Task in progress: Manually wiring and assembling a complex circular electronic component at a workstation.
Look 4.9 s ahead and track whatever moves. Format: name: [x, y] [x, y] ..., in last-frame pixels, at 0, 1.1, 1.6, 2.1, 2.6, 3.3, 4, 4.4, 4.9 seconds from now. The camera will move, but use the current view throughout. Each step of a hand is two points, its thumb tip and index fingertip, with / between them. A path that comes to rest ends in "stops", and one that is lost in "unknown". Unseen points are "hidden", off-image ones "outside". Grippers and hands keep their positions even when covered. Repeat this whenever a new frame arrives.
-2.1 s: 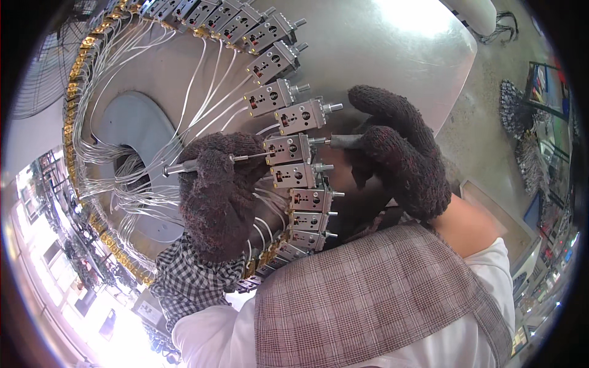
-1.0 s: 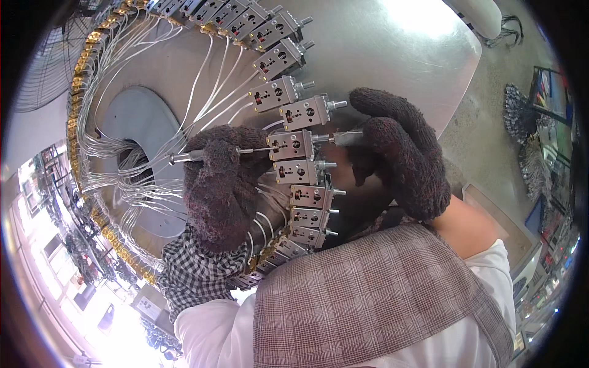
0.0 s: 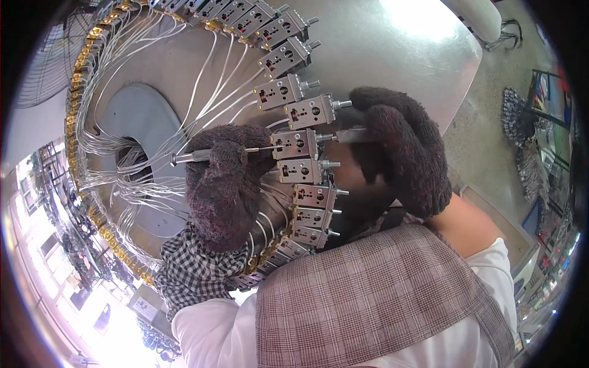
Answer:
slim silver precision screwdriver: [222, 154] [220, 154] [222, 155] [219, 157] [230, 178] stops
screwdriver with thick gray grip: [361, 135] [359, 138] [358, 137] [360, 137] [368, 165] [366, 172] stops
left hand: [219, 146]/[241, 132] [216, 141]/[245, 133] [212, 148]/[240, 135] [213, 149]/[242, 136] [241, 178]/[256, 159] [231, 181]/[256, 164] [231, 171]/[253, 161] [235, 173]/[259, 165] [231, 170]/[254, 156]
right hand: [383, 118]/[363, 95] [385, 120]/[363, 97] [377, 126]/[356, 103] [383, 120]/[363, 96] [390, 164]/[381, 118] [382, 180]/[373, 137] [382, 170]/[372, 136] [372, 176]/[363, 144] [389, 172]/[381, 123]

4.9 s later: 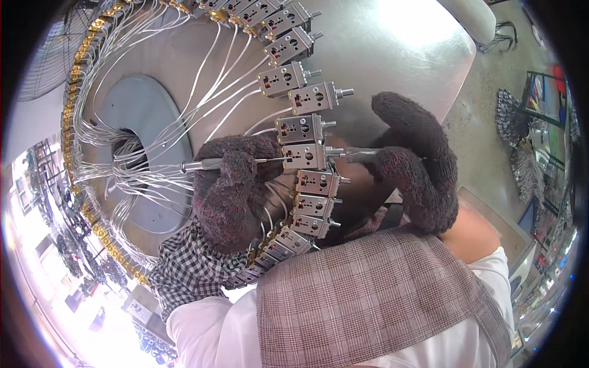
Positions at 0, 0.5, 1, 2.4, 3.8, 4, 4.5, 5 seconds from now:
slim silver precision screwdriver: [232, 163] [232, 164] [233, 163] [236, 122] [246, 17] [245, 25] stops
screwdriver with thick gray grip: [369, 155] [370, 158] [372, 159] [356, 93] [375, 9] [375, 9] [372, 14] [371, 15]
left hand: [233, 151]/[256, 139] [235, 154]/[261, 145] [246, 156]/[268, 147] [241, 114]/[251, 104] [243, 6]/[261, 6] [235, 10]/[256, 12] [237, 12]/[249, 12] [240, 18]/[245, 16]
right hand: [392, 152]/[382, 107] [388, 154]/[379, 113] [392, 159]/[385, 111] [382, 78]/[351, 64] outside outside outside outside/[365, 0]

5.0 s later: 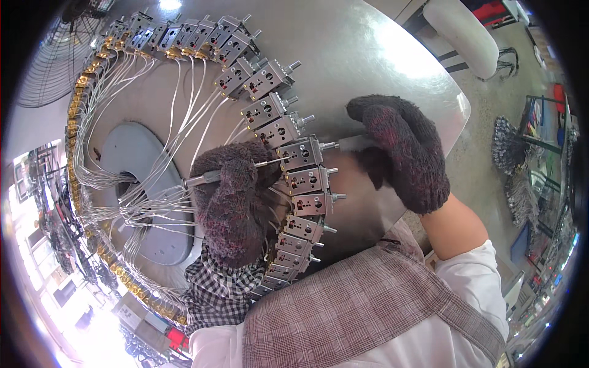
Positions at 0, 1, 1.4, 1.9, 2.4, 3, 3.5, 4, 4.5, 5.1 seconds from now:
slim silver precision screwdriver: [232, 172] [233, 174] [233, 176] [233, 176] [235, 178] [234, 181] [238, 202] [238, 197] [236, 199] [240, 202]
screwdriver with thick gray grip: [359, 142] [360, 144] [356, 142] [358, 145] [358, 146] [361, 148] [369, 180] [362, 180] [359, 179] [357, 178]
left hand: [226, 168]/[232, 148] [220, 162]/[237, 151] [226, 167]/[243, 154] [223, 168]/[235, 155] [229, 170]/[245, 155] [222, 180]/[236, 159] [239, 202]/[247, 183] [234, 197]/[240, 180] [226, 192]/[243, 174] [235, 198]/[242, 179]
right hand: [376, 118]/[358, 112] [375, 117]/[358, 109] [368, 116]/[352, 115] [376, 121]/[357, 107] [370, 134]/[353, 120] [382, 131]/[362, 109] [393, 168]/[377, 138] [382, 169]/[366, 138] [378, 159]/[359, 147] [367, 180]/[357, 159]

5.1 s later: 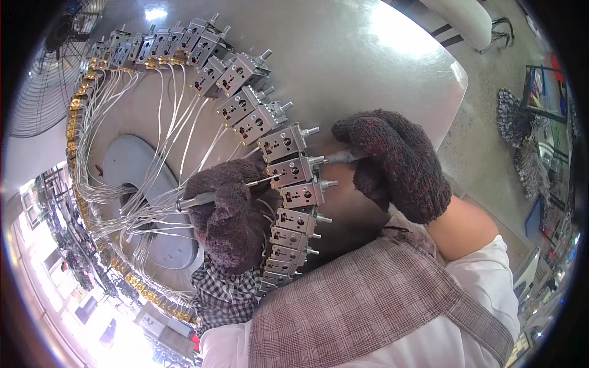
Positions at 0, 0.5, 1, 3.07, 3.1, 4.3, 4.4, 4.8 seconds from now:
slim silver precision screwdriver: [227, 191] [221, 190] [220, 189] [233, 203] [232, 204] stops
screwdriver with thick gray grip: [349, 155] [348, 157] [347, 155] [362, 184] [360, 184] [358, 179] stops
left hand: [221, 187]/[228, 168] [215, 194]/[226, 170] [201, 192]/[218, 169] [218, 196]/[256, 170] [220, 199]/[256, 172] [232, 201]/[264, 168] [229, 202]/[258, 169] [223, 195]/[262, 168]
right hand: [360, 156]/[348, 136] [365, 137]/[346, 125] [363, 132]/[344, 121] [382, 176]/[371, 132] [384, 174]/[370, 130] [374, 175]/[364, 135] [378, 173]/[365, 131] [379, 165]/[363, 131]

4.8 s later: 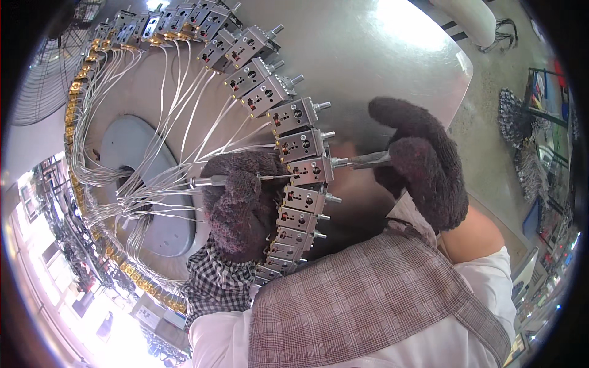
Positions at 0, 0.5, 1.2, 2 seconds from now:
left hand: [237, 170]/[276, 146] [228, 175]/[254, 154] [242, 182]/[258, 153] [240, 169]/[264, 148]
right hand: [398, 144]/[379, 113] [396, 153]/[378, 115] [388, 135]/[370, 122] [395, 140]/[379, 107]

